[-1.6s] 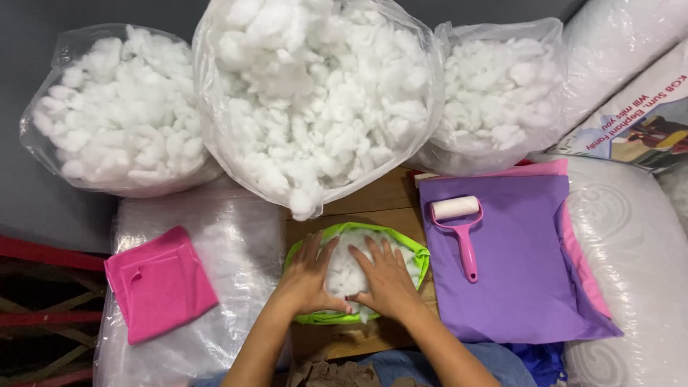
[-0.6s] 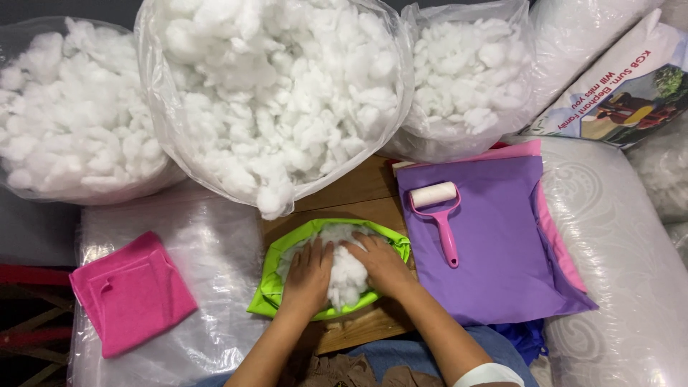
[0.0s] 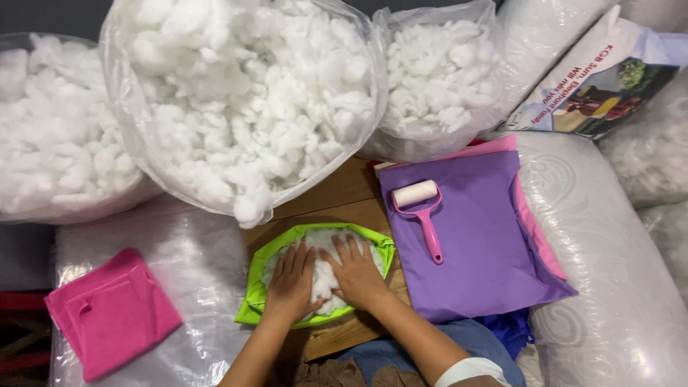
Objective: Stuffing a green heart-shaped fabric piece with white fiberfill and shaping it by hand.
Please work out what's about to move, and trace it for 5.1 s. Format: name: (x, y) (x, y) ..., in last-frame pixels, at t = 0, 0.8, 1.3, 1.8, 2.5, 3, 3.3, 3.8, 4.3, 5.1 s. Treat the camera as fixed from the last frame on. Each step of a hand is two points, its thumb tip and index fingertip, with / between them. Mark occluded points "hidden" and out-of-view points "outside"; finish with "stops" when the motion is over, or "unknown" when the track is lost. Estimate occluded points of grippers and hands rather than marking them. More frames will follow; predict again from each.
green fabric cushion cover: (318, 275) (317, 272) (316, 276) (326, 269) (325, 272) (332, 271) (332, 270) (330, 268) (331, 250) (330, 263)
left hand: (323, 300)/(312, 249) (341, 303)/(348, 259) (342, 303)/(339, 258) (258, 274)/(257, 268) (266, 274)/(256, 287) (282, 251)/(280, 259) (281, 256)/(284, 264) (280, 262)/(279, 261) (253, 248)/(268, 248) (260, 273)/(263, 251)
right hand: (333, 292)/(320, 250) (392, 245)/(385, 237) (373, 246)/(370, 226) (296, 297)/(288, 277) (314, 291)/(306, 273) (341, 303)/(315, 278) (340, 299)/(323, 277) (383, 230)/(386, 227) (402, 208)/(391, 196) (388, 242)/(380, 230)

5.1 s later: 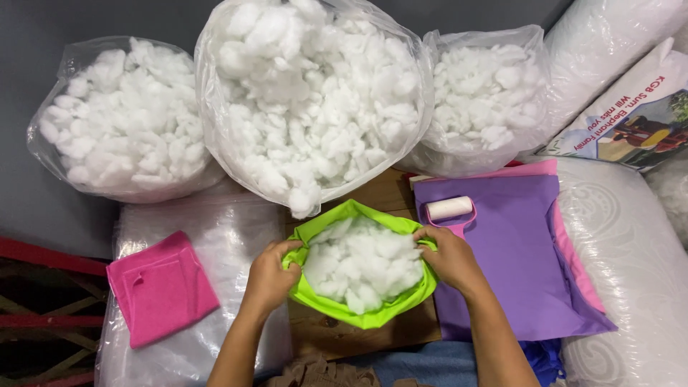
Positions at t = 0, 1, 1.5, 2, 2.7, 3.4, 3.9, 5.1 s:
left hand: (295, 264)/(300, 244) (282, 273)/(292, 230) (282, 276)/(291, 231) (297, 288)/(307, 240) (306, 288)/(304, 252) (296, 257)/(305, 221) (349, 291)/(338, 236) (347, 265)/(344, 242)
right hand: (419, 250)/(412, 238) (441, 234)/(438, 217) (448, 230)/(438, 221) (446, 228)/(441, 228) (442, 235)/(441, 235) (385, 237)/(384, 220) (347, 264)/(352, 229) (351, 256)/(348, 235)

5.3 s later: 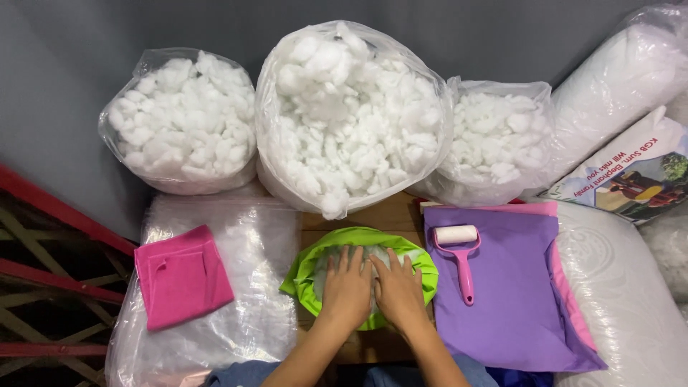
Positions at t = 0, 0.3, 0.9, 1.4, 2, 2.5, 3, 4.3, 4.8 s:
small white fiberfill clump: (334, 201) (341, 189) (355, 167) (367, 268) (370, 261) (359, 265) (360, 271) hidden hidden
left hand: (366, 285)/(369, 257) (369, 231)/(364, 193) (340, 173)/(344, 169) (345, 281)/(358, 266) (357, 296)/(354, 273) (343, 261)/(344, 262) (345, 279)/(355, 272) (327, 281)/(336, 273) (347, 284)/(351, 261)
right hand: (379, 281)/(373, 256) (374, 223)/(375, 193) (369, 166)/(362, 153) (381, 264)/(379, 253) (384, 264)/(381, 256) (370, 274)/(369, 257) (373, 276)/(375, 269) (391, 272)/(392, 255) (358, 291)/(361, 256)

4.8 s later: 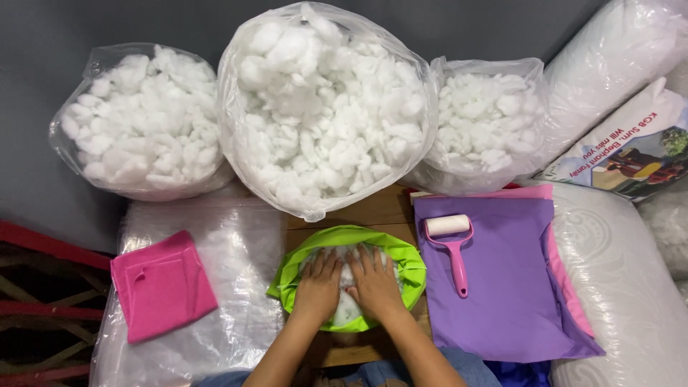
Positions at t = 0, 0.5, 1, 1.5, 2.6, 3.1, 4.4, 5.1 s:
white fiberfill tuft: hidden hidden hidden hidden (364, 101) (367, 99) (351, 267) (384, 250)
left hand: (336, 283)/(339, 260) (305, 130)/(295, 78) (291, 134)/(295, 131) (306, 159)/(313, 134) (303, 138)/(300, 108) (297, 132)/(301, 100) (346, 286)/(344, 247) (325, 281)/(328, 265)
right hand: (348, 290)/(349, 253) (342, 155)/(341, 114) (332, 129)/(311, 107) (379, 147)/(367, 111) (356, 125)/(369, 57) (369, 109)/(365, 92) (378, 271)/(368, 257) (384, 261)/(381, 256)

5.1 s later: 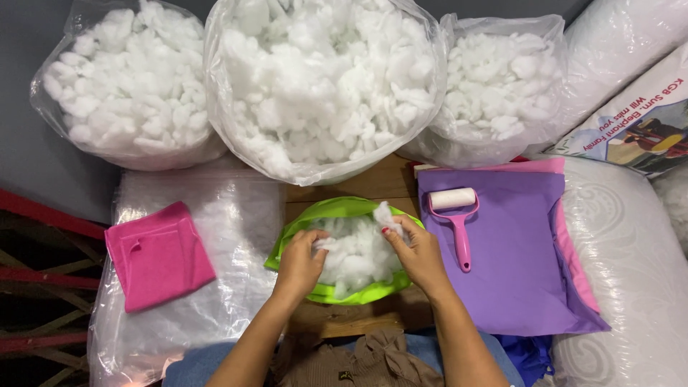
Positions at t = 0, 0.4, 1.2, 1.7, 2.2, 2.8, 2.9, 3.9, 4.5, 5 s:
white fiberfill tuft: (385, 219) (336, 247) hidden hidden hidden hidden hidden hidden hidden hidden
left hand: (324, 251)/(328, 236) (326, 244)/(322, 240) (321, 246)/(323, 232) (332, 254)/(333, 229) (309, 259)/(317, 240) (343, 265)/(321, 231) (341, 261)/(318, 228) (352, 257)/(351, 262) (310, 257)/(311, 260) (352, 266)/(343, 231)
right hand: (385, 229)/(381, 225) (350, 276)/(345, 236) (369, 263)/(356, 240) (359, 256)/(351, 242) (376, 250)/(372, 224) (364, 259)/(357, 253) (374, 253)/(366, 247) (385, 250)/(380, 230) (404, 247)/(402, 215) (359, 263)/(353, 237)

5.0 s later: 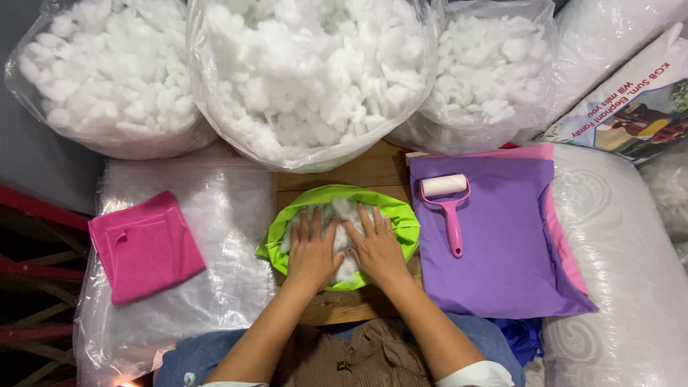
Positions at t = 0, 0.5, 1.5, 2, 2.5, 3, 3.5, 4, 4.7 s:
left hand: (344, 253)/(334, 219) (343, 257)/(337, 219) (360, 262)/(354, 217) (342, 261)/(340, 228) (339, 239)/(336, 209) (334, 233)/(335, 204) (342, 256)/(338, 218) (286, 120)/(270, 73) (290, 90)/(290, 63)
right hand: (352, 251)/(345, 224) (371, 249)/(365, 226) (374, 265)/(363, 221) (381, 246)/(378, 229) (358, 237)/(357, 210) (363, 230)/(356, 200) (355, 252)/(348, 217) (322, 147)/(317, 97) (389, 60)/(399, 51)

